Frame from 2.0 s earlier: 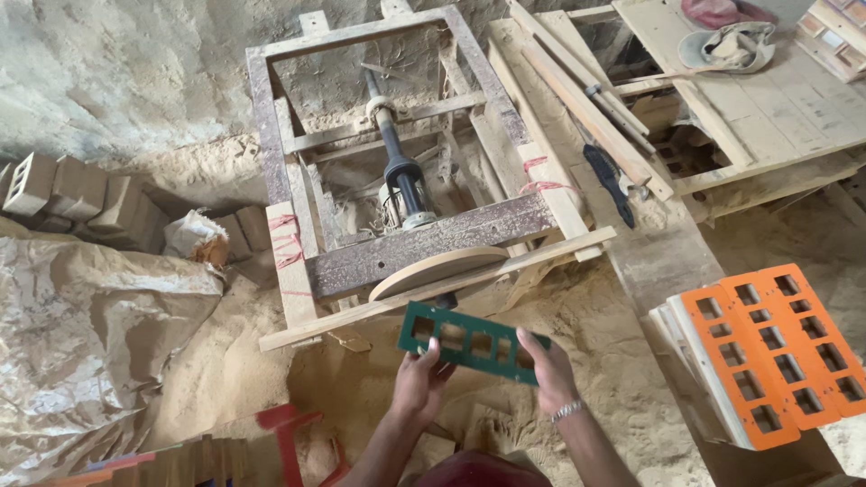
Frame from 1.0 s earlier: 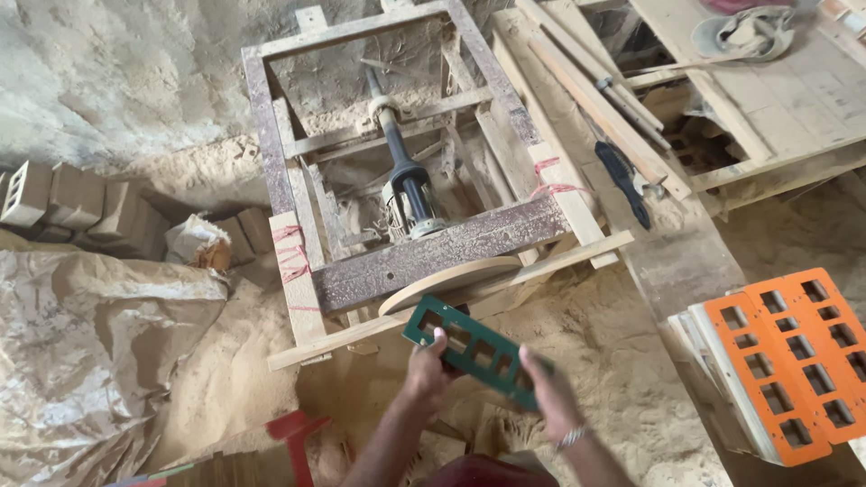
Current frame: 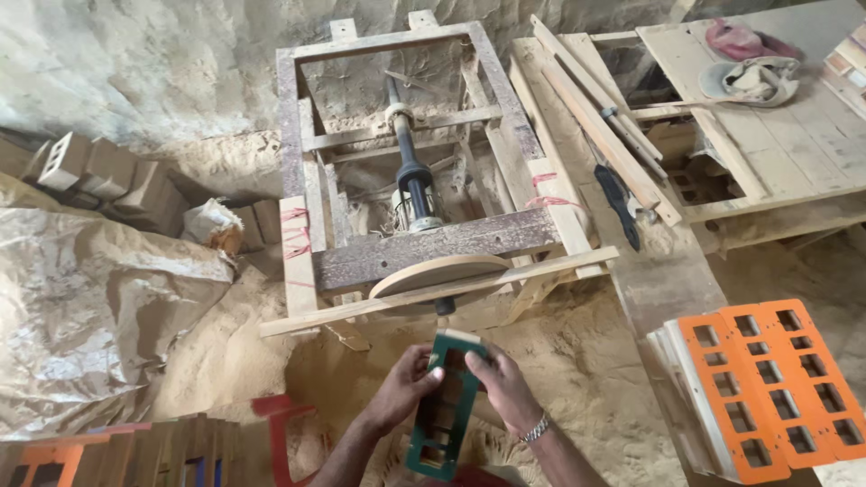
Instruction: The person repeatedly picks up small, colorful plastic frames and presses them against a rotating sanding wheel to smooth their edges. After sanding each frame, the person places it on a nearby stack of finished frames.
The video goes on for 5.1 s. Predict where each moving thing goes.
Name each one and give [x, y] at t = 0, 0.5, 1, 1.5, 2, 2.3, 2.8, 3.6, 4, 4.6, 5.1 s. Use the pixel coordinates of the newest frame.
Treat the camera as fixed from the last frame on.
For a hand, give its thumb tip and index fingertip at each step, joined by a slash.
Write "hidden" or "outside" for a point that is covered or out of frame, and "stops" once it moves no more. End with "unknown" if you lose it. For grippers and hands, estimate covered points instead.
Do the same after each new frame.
green-faced frame with cutouts: [445, 405] [418, 348] [387, 335] [385, 345] [447, 330] [444, 325] [397, 261] [424, 230] [465, 239] [601, 333] [781, 447]
left hand: [438, 369]/[438, 351] [394, 384]/[409, 386] [382, 379]/[402, 381] [367, 379]/[362, 361] [417, 400]/[397, 377] [407, 375]/[413, 368] [377, 284]/[385, 286] [422, 278]/[432, 282] [457, 267]/[464, 273] [491, 342]/[518, 333] [528, 398]/[544, 399]
right hand: [471, 355]/[461, 344] [446, 288]/[441, 301] [435, 286]/[437, 305] [464, 326]/[451, 329] [541, 342]/[509, 328] [519, 325]/[493, 320] [468, 266]/[455, 273] [512, 258]/[499, 267] [549, 250]/[533, 258] [685, 339]/[643, 309] [654, 435]/[643, 406]

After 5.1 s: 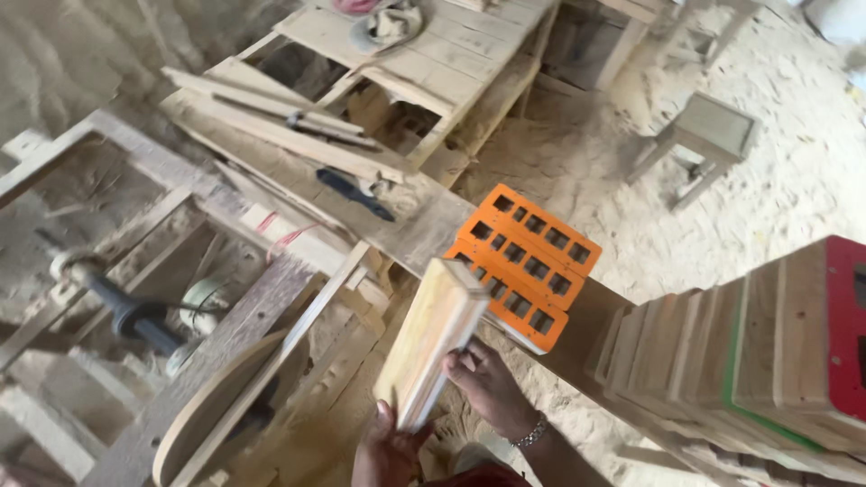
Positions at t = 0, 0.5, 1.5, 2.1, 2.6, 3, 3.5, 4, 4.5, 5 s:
green-faced frame with cutouts: [432, 344] [509, 213] hidden hidden hidden [468, 227] stops
orange-faced frame with cutouts: outside outside outside outside outside outside outside outside outside [245, 408]
left hand: [377, 410]/[399, 392] [371, 422]/[385, 416] outside outside outside outside outside outside outside [258, 438]/[265, 433]
right hand: [449, 360]/[437, 342] [520, 245]/[506, 232] [343, 406]/[327, 386] [376, 467]/[369, 445] [387, 447]/[381, 430] outside [342, 443]/[329, 436] [241, 406]/[251, 442] [242, 404]/[256, 433] [306, 335]/[318, 360]

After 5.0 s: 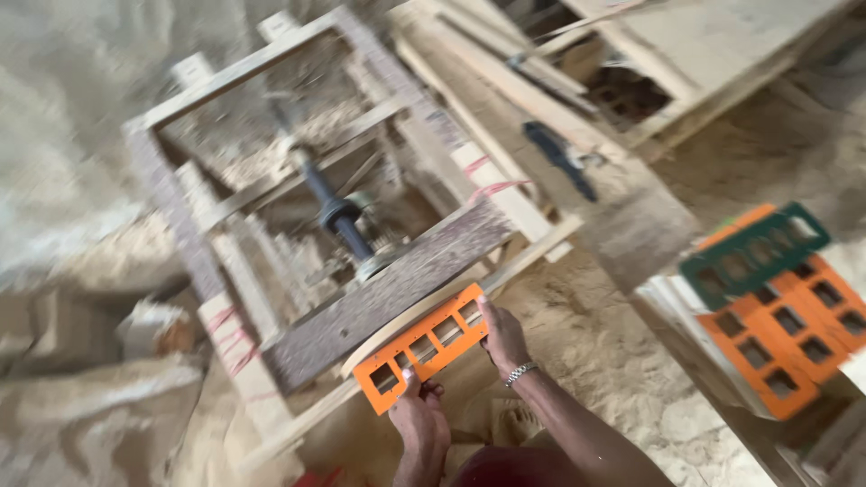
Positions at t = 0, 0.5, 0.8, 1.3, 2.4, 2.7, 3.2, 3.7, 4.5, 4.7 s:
orange-faced frame with cutouts: [424, 348] [480, 315] [507, 358] [481, 448] [468, 380] [496, 362] [512, 409] [379, 428] [375, 375] [406, 352]
left hand: [406, 372]/[411, 369] [453, 331]/[458, 332] [476, 390]/[478, 380] [455, 420]/[459, 406] [446, 356]/[456, 361] [470, 338]/[473, 343] [477, 378]/[467, 357] [360, 435]/[352, 427] [361, 397]/[350, 391] [388, 376]/[372, 371]
right hand: [483, 297]/[481, 324] [528, 262]/[533, 296] [552, 324]/[546, 311] [474, 398]/[480, 376] [464, 332]/[459, 357] [491, 317]/[484, 334] [495, 363]/[501, 363] [453, 359]/[447, 379] [439, 314]/[439, 343] [468, 297]/[470, 329]

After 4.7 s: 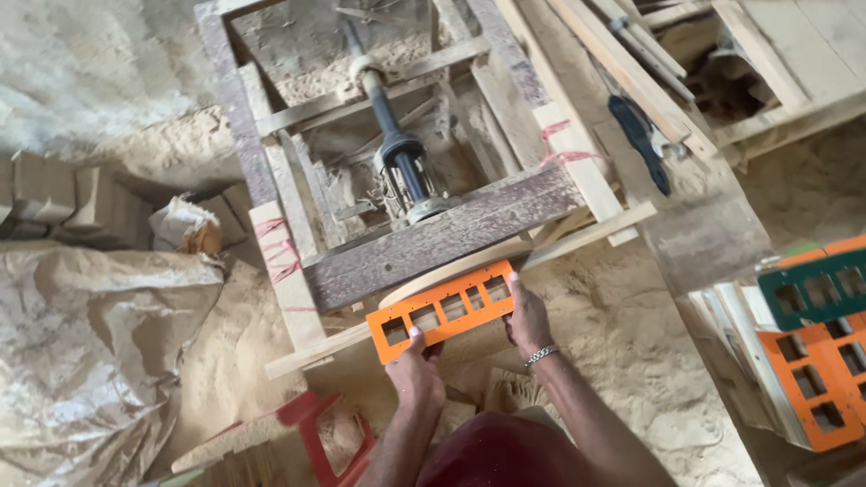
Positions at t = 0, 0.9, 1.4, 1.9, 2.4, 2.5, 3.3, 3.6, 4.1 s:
orange-faced frame with cutouts: [444, 311] [545, 285] [495, 408] [453, 358] [499, 349] [512, 347] [557, 385] [508, 333] [496, 321]
left hand: [416, 329]/[399, 320] [502, 317]/[502, 307] [480, 391]/[478, 367] [424, 330]/[439, 329] [470, 322]/[475, 322] [483, 317]/[484, 318] [512, 367]/[509, 353] [466, 339]/[465, 329] [449, 319]/[461, 316]
right hand: [515, 274]/[508, 306] [621, 274]/[607, 277] [500, 362]/[495, 355] [450, 311]/[445, 327] [496, 301]/[491, 332] [509, 298]/[503, 327] [547, 351]/[549, 337] [569, 312]/[559, 307] [549, 300]/[542, 317]

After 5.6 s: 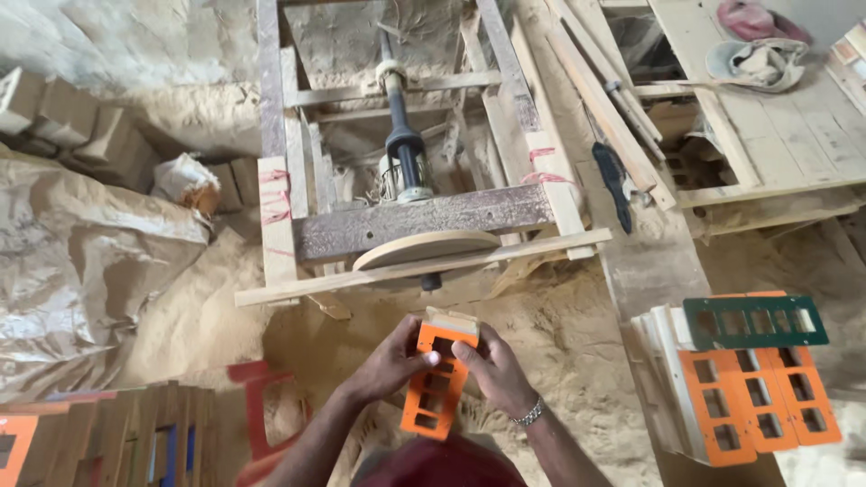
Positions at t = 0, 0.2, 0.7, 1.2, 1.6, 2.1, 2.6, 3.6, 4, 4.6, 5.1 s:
orange-faced frame with cutouts: [438, 376] [430, 368] [414, 334] [395, 335] [374, 327] [460, 315] [462, 292] [445, 329] [445, 369] [417, 337] [404, 333]
left hand: [436, 353]/[436, 323] [401, 378]/[397, 375] [383, 375]/[404, 371] [351, 360]/[371, 364] [321, 346]/[324, 340] [415, 309]/[416, 305] [420, 284]/[434, 286] [424, 289]/[436, 299] [441, 356]/[432, 330] [386, 375]/[395, 377] [370, 362]/[388, 366]
right hand: [465, 343]/[463, 324] [473, 314]/[460, 316] [434, 271]/[432, 287] [429, 274]/[431, 291] [432, 310]/[429, 318] [504, 309]/[502, 315] [504, 281]/[503, 299] [489, 348]/[464, 363] [473, 348]/[475, 323] [441, 279]/[432, 291] [432, 275]/[427, 292]

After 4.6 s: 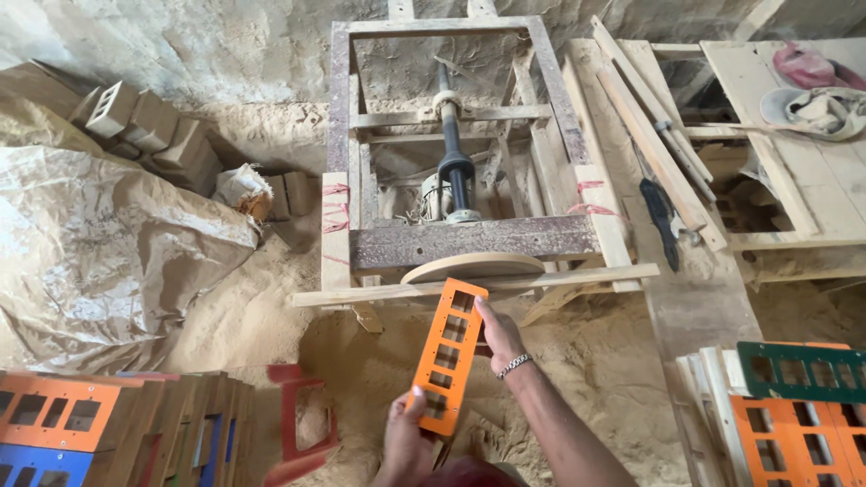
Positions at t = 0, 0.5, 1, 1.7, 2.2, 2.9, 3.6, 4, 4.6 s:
green-faced frame with cutouts: [807, 372] [807, 372] [807, 372] [807, 372] [807, 372] [807, 372] [807, 372] [807, 372] [801, 420]
orange-faced frame with cutouts: [448, 356] [435, 350] [416, 338] [470, 355] [429, 286] [489, 285] [543, 296] [651, 440] [818, 476]
left hand: [415, 390]/[423, 394] [401, 375]/[417, 382] [376, 350]/[373, 341] [428, 388]/[431, 375] [394, 288]/[401, 289] [461, 285]/[468, 290] [488, 309]/[499, 306] [586, 368]/[601, 382] [739, 417]/[752, 377]
right hand: [478, 300]/[466, 311] [468, 296]/[461, 312] [477, 317]/[461, 323] [547, 352]/[521, 338] [490, 280]/[474, 288] [554, 278]/[534, 288] [625, 311]/[589, 301] outside/[704, 483] [740, 482]/[753, 475]

